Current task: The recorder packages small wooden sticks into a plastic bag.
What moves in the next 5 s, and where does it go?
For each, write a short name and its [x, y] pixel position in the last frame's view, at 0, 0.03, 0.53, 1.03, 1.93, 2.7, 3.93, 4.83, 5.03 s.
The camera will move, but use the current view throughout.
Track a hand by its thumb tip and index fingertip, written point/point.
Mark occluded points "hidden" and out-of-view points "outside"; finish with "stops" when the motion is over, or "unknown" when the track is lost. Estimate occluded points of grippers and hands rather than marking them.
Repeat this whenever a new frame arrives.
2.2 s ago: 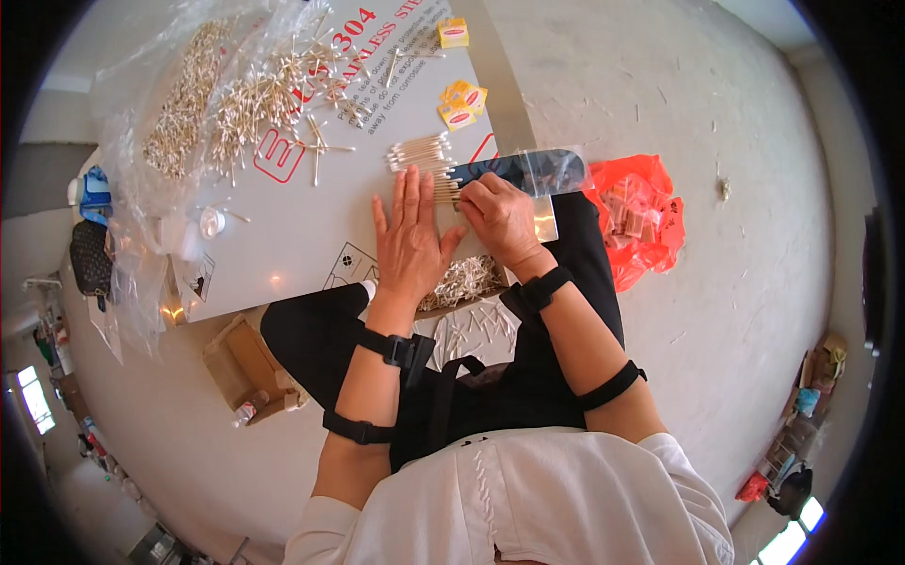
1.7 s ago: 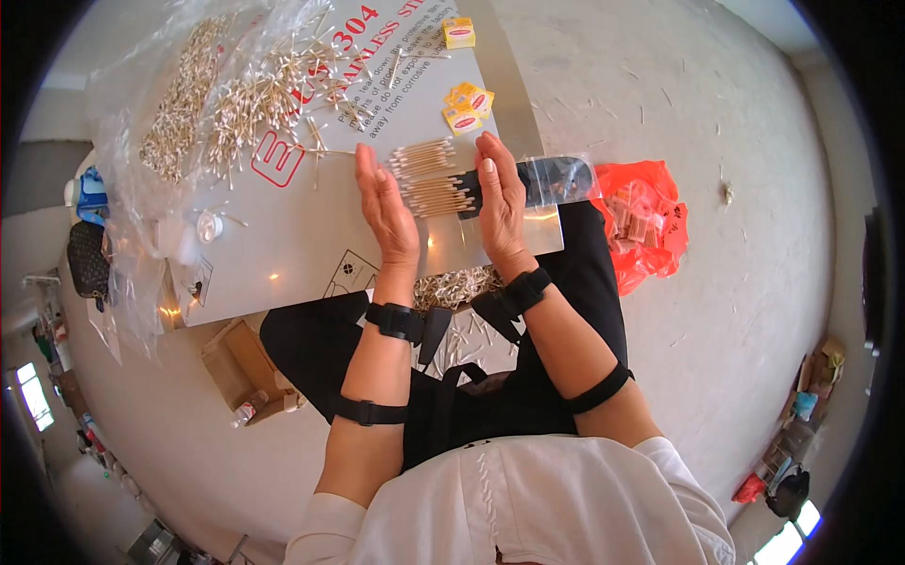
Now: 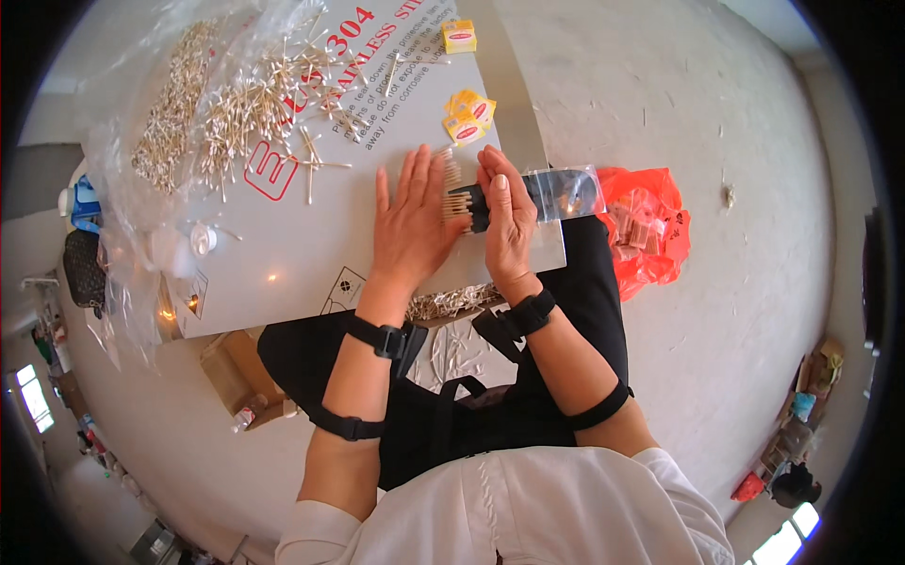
left hand: [463, 215]/[427, 154] [461, 212]/[422, 153] [378, 164]/[369, 133] [392, 212]/[380, 174] [458, 252]/[441, 198] unknown
right hand: [504, 173]/[489, 149] [503, 171]/[488, 146] [469, 149]/[461, 127] [484, 167]/[476, 142] [488, 231]/[489, 223] [484, 228]/[483, 218] unknown

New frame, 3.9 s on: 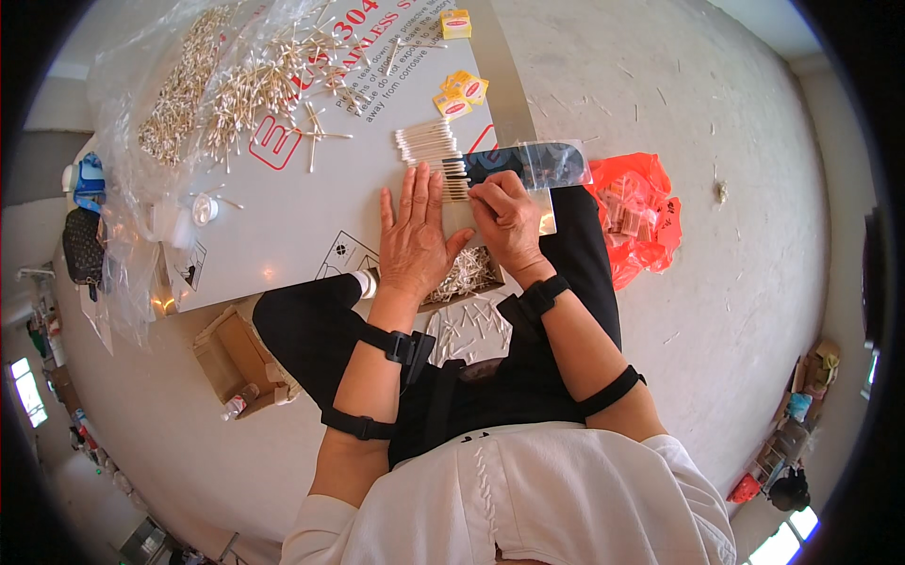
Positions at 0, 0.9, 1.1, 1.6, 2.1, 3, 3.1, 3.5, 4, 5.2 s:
larger bunch of cotton swabs: [447, 181] [447, 180] [447, 182] [446, 187] [447, 190] [448, 192] [448, 192] [449, 193] [451, 191] [475, 175]

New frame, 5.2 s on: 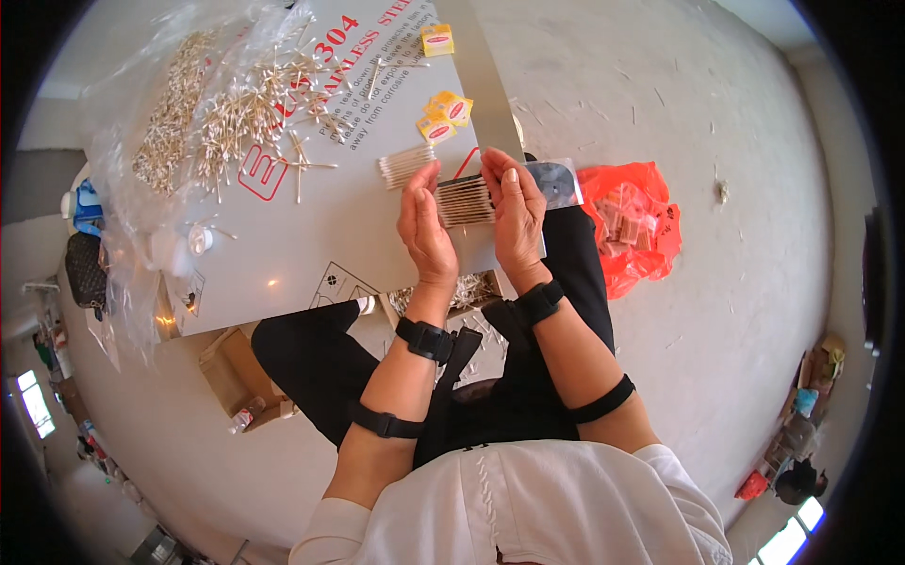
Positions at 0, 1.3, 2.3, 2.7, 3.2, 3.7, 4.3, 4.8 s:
larger bunch of cotton swabs: [462, 201] [469, 199] [473, 198] [478, 200] [484, 203] [496, 200] [500, 186] [513, 192]
small clear plastic bag: [553, 184] [553, 184] [542, 180] [546, 179] [548, 176] [535, 178] stops
left hand: [417, 188]/[431, 162] [430, 210]/[412, 174] [474, 224]/[464, 174] [479, 229]/[464, 179] [490, 239]/[478, 185] [493, 231]/[495, 177] [500, 212]/[495, 164] [527, 218]/[511, 167]
right hand: [512, 168]/[493, 151] [503, 201]/[500, 175] [522, 187]/[529, 183] [507, 195]/[520, 192] [516, 192]/[516, 195] [519, 197]/[527, 195] stops

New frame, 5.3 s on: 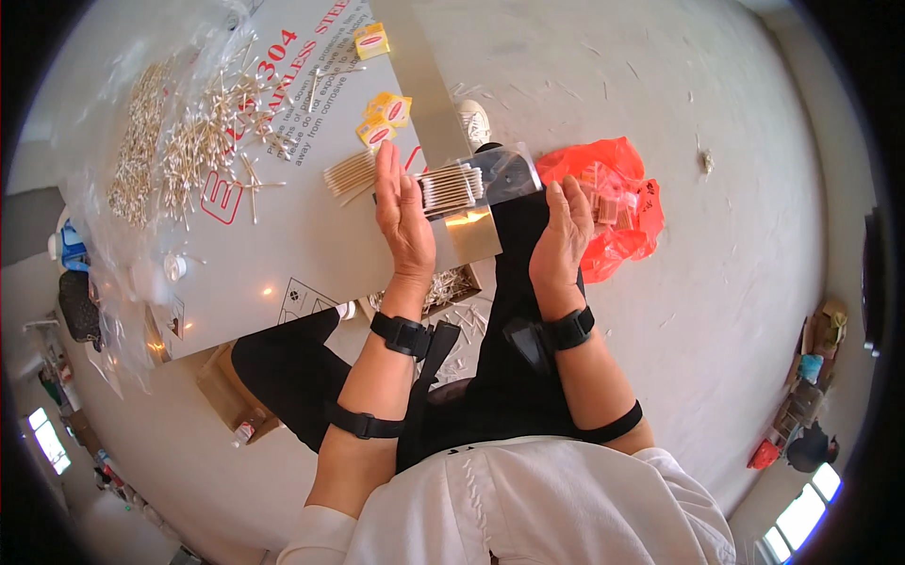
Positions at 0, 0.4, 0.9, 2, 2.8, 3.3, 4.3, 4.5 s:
left hand: [407, 174]/[384, 141] [395, 186]/[376, 151] [405, 179]/[384, 147] [480, 222]/[434, 164] [431, 172]/[402, 135] [467, 226]/[436, 177] [458, 229]/[450, 181] [458, 229]/[448, 182]
right hand: [555, 184]/[560, 174] [495, 161]/[489, 162] [484, 166]/[481, 170] [489, 176]/[483, 179] [485, 180]/[488, 191] [483, 175]/[484, 175] stops

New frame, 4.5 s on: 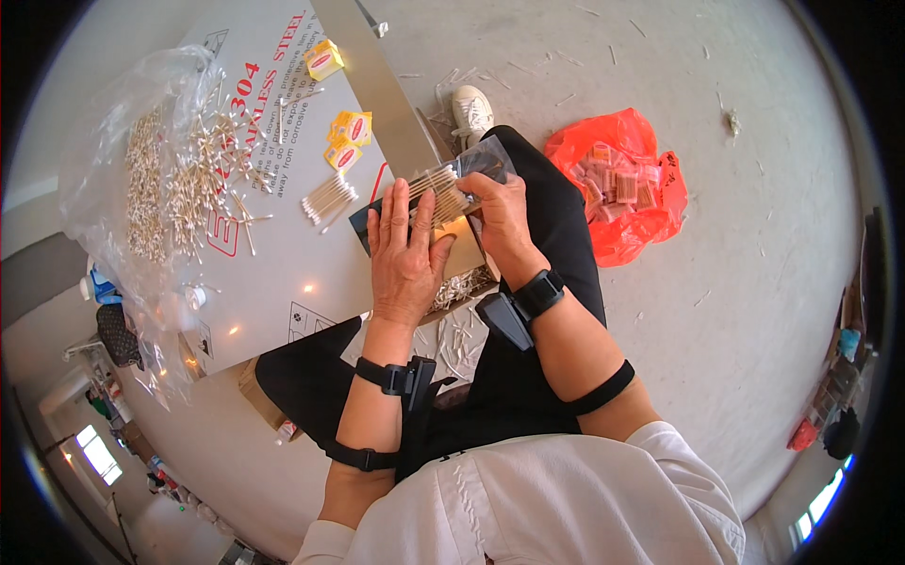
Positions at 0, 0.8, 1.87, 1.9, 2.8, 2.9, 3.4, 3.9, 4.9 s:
yellow paper label: [342, 155] [342, 155] [341, 155] [344, 154] [422, 209] [421, 208] [432, 202] [437, 193] [438, 193]
left hand: [446, 237]/[428, 191] [387, 185]/[369, 149] [348, 161]/[327, 154] [347, 160]/[326, 155] [411, 198]/[397, 171] [412, 195]/[397, 169] [418, 186]/[406, 164] [403, 192]/[393, 178] [449, 231]/[390, 188]

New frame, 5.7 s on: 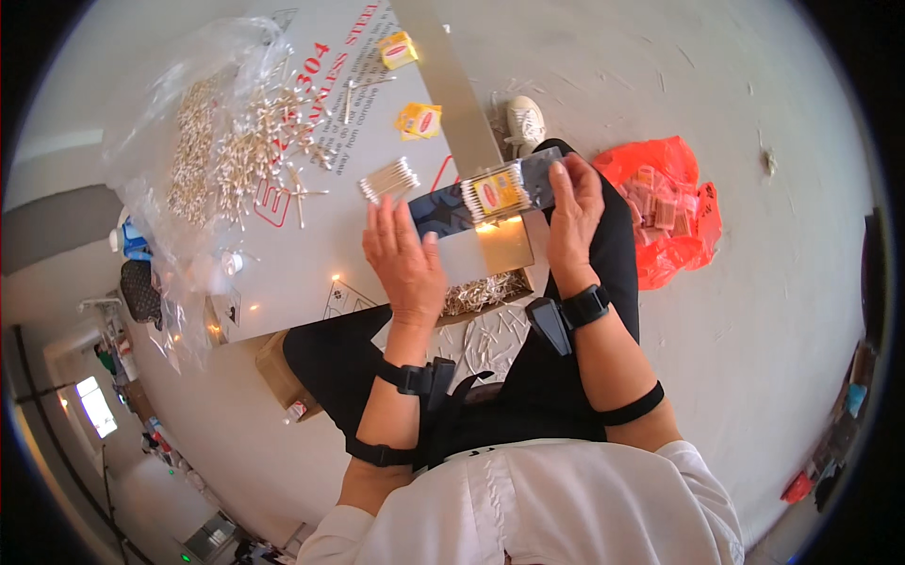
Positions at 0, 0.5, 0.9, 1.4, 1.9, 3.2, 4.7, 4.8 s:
smaller bunch of cotton swabs: [389, 182] [389, 182] [385, 183] [405, 225] [410, 232] stops
dark flat strip: [481, 198] [460, 207] [456, 204] [466, 195] stops
left hand: [436, 234]/[400, 199] [403, 198]/[369, 160] [418, 197]/[391, 156] [447, 243]/[413, 200] unknown
right hand: [556, 165]/[565, 154] [476, 210]/[473, 190] [437, 221]/[431, 197] [457, 232]/[453, 219] [456, 224]/[462, 224] [457, 228]/[450, 213] [456, 226]/[460, 225] [456, 227]/[461, 226]

